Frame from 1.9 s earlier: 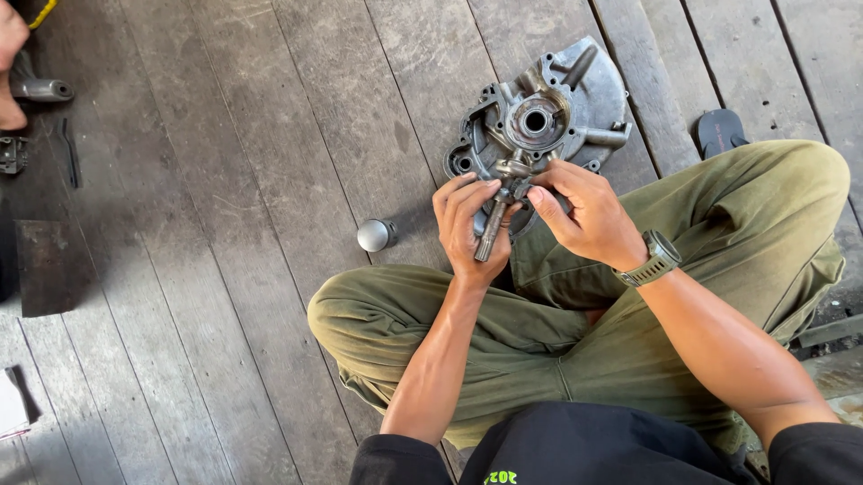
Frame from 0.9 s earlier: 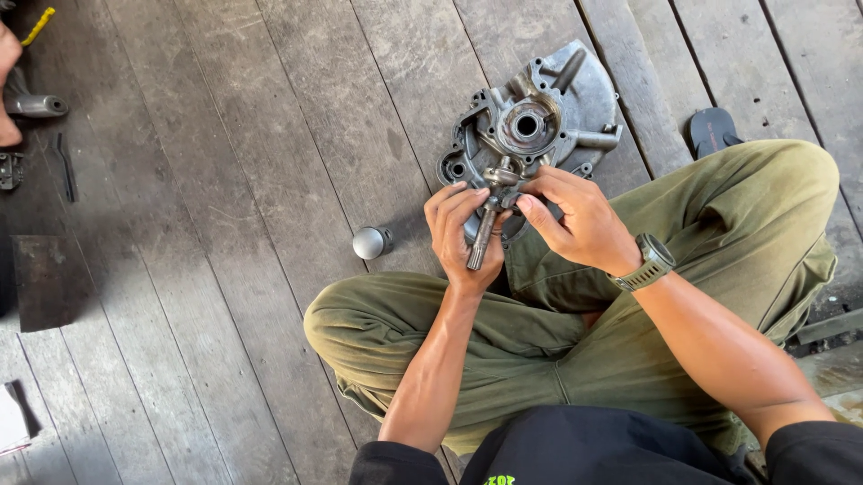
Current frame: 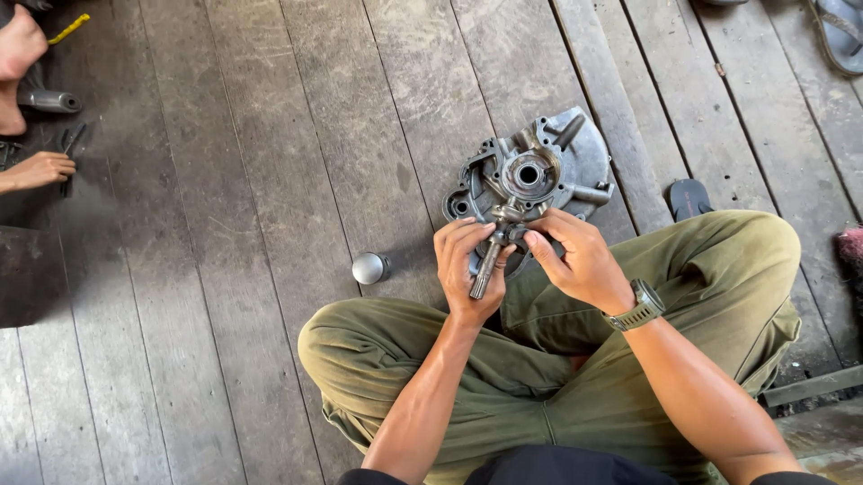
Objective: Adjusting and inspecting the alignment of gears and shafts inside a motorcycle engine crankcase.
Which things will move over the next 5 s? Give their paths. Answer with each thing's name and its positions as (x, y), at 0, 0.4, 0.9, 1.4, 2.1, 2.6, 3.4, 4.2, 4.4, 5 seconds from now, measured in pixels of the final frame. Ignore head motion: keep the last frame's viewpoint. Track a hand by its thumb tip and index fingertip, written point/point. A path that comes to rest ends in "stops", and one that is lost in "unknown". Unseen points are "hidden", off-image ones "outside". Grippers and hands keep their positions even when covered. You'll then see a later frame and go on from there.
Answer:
right hand: (531, 231)/(524, 239) (535, 233)/(525, 238) (532, 231)/(526, 235) (530, 230)/(524, 234) (531, 231)/(527, 231) (532, 233)/(537, 226) (536, 232)/(529, 223) stops

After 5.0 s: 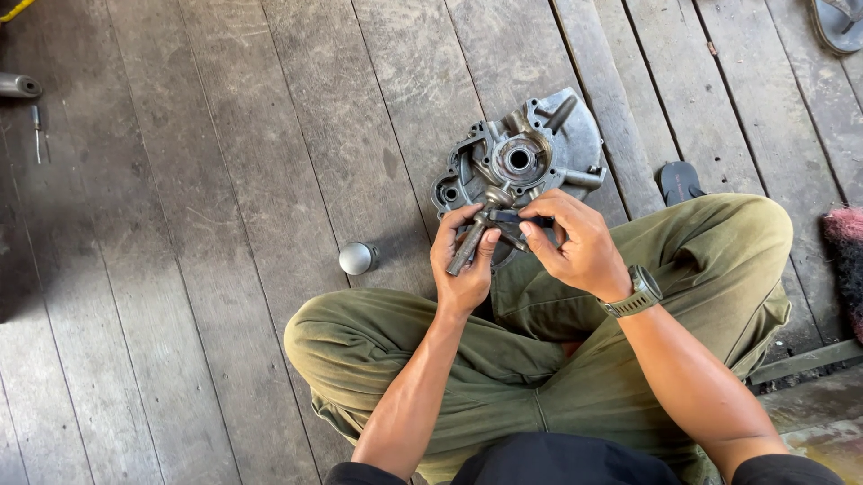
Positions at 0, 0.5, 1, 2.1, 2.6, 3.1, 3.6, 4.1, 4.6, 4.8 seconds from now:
splined metal shaft with sector gear: (477, 228) (480, 226) (498, 238) (374, 228) (377, 229) (391, 225) (391, 224) (402, 212) (479, 214) (470, 213)
small dark brush-like tool with blue handle: (523, 218) (525, 217) (527, 218) hidden (345, 238) (391, 220) (443, 201) (514, 144) (548, 155) (545, 157)
small round silver canister: (357, 257) (357, 257) (357, 257) (349, 265) (348, 253) hidden hidden hidden (394, 237) (394, 237)
left hand: (496, 229)/(481, 207) (500, 230)/(482, 206) (519, 240)/(498, 221) (386, 230)/(368, 209) (393, 233)/(378, 206) (403, 231)/(391, 207) (406, 230)/(388, 206) (413, 218)/(402, 193) (484, 220)/(479, 200) (473, 217)/(474, 200)
right hand: (528, 219)/(522, 211) (534, 218)/(528, 211) (532, 218)/(529, 211) (400, 256)/(404, 240) (407, 254)/(404, 236) (430, 248)/(423, 227) (416, 235)/(402, 211) (519, 163)/(514, 131) (551, 179)/(545, 147) (555, 173)/(549, 152)

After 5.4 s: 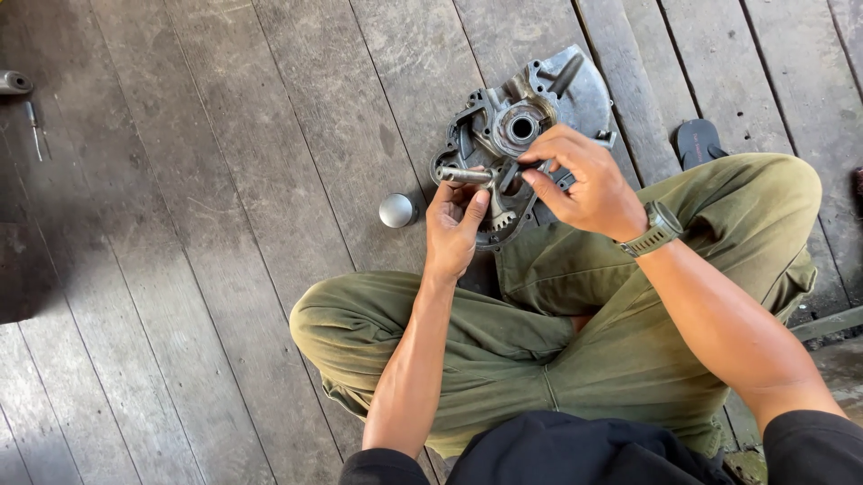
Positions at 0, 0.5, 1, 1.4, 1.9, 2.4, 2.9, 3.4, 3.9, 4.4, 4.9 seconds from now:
splined metal shaft with sector gear: (483, 179) (485, 183) (483, 188) (500, 208) (495, 202) (497, 204) (498, 207) stops
small dark brush-like tool with blue handle: (516, 170) (515, 168) (524, 153) (523, 157) (511, 190) (518, 184) (525, 187) (516, 180) (515, 179) (524, 189) (515, 184)
left hand: (486, 190)/(481, 169) (495, 198)/(490, 175) (489, 199)/(481, 175) (514, 220)/(505, 194) (502, 211)/(500, 199) (508, 213)/(503, 210) (505, 213)/(503, 216) (513, 222)/(506, 222) (507, 216)/(502, 217) stops
right hand: (526, 171)/(525, 158) (529, 168)/(523, 164) (537, 155)/(531, 149) (532, 162)/(528, 152) (522, 189)/(518, 182) (524, 183)/(524, 179) (528, 183)/(527, 186) (520, 177)/(518, 182) (520, 175)/(516, 179) (522, 187)/(523, 189) (517, 178)/(516, 181)

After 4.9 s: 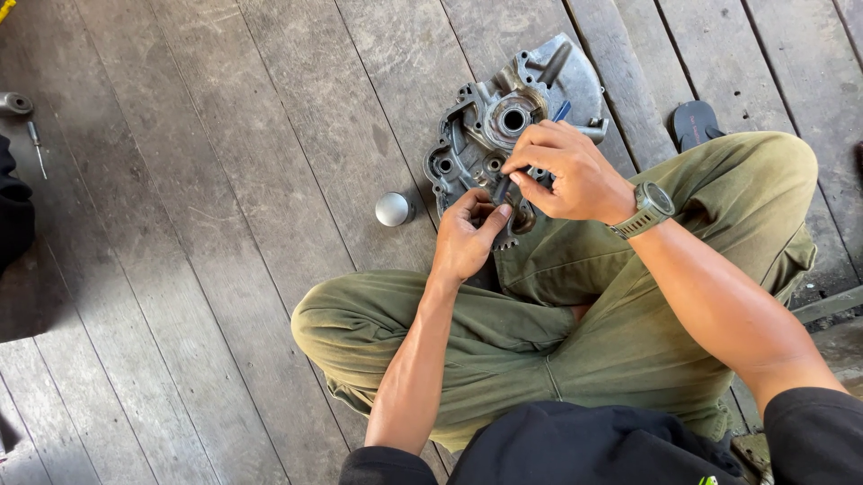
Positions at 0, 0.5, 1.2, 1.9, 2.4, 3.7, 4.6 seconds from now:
right hand: (512, 170)/(510, 173) (513, 168)/(513, 172) (511, 166)/(510, 172) (512, 179)/(515, 175) (512, 170)/(513, 170) (523, 181)/(517, 179) (519, 193)/(511, 185)

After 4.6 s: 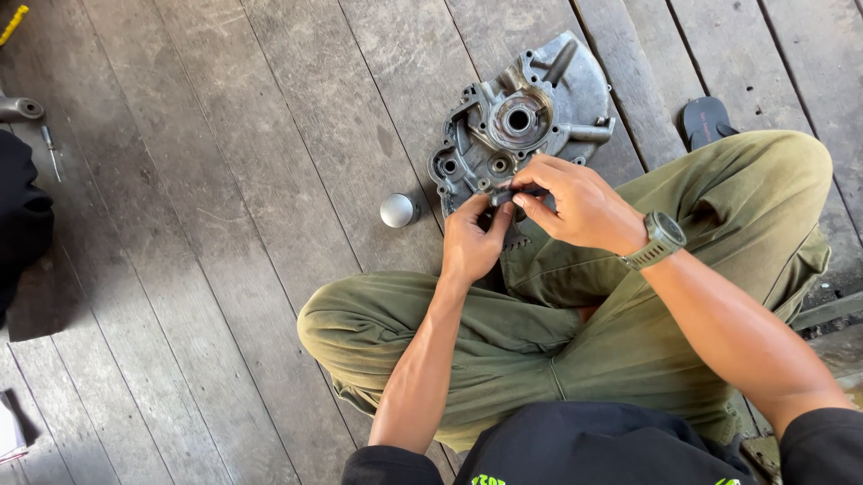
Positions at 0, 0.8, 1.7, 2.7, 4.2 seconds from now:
splined metal shaft with sector gear: (499, 201) (500, 204) (499, 213) (507, 221) (502, 208)
small dark brush-like tool with blue handle: (520, 191) (525, 203) (524, 205) (530, 207) (525, 201)
left hand: (504, 205)/(508, 208) (517, 204)/(521, 183) (520, 208)/(518, 182) (531, 210)/(527, 185) (522, 209)/(521, 182)
right hand: (521, 196)/(513, 188) (522, 204)/(521, 199) stops

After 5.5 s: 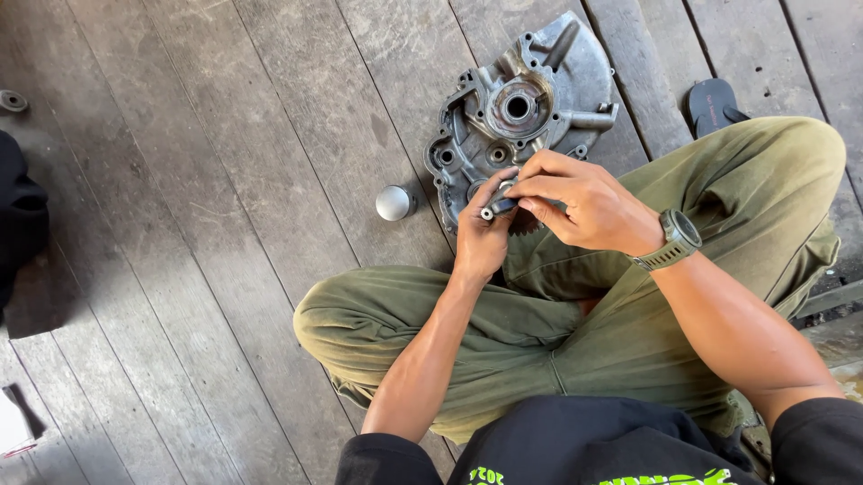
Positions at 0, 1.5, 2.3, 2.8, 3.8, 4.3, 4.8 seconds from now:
small dark brush-like tool with blue handle: (520, 202) (521, 187) (529, 185) (523, 192) (529, 201) (530, 189) (530, 196)
left hand: (518, 196)/(516, 169) (507, 192)/(506, 167) (508, 193)/(505, 165) (499, 192)/(505, 154) (490, 187)/(498, 162) (489, 187)/(486, 158) (492, 187)/(495, 164)
right hand: (525, 196)/(514, 199) (527, 197)/(518, 171) (522, 190)/(519, 180) (527, 191)/(516, 190) (533, 201)/(519, 199) (530, 193)/(518, 186) (532, 198)/(518, 191)

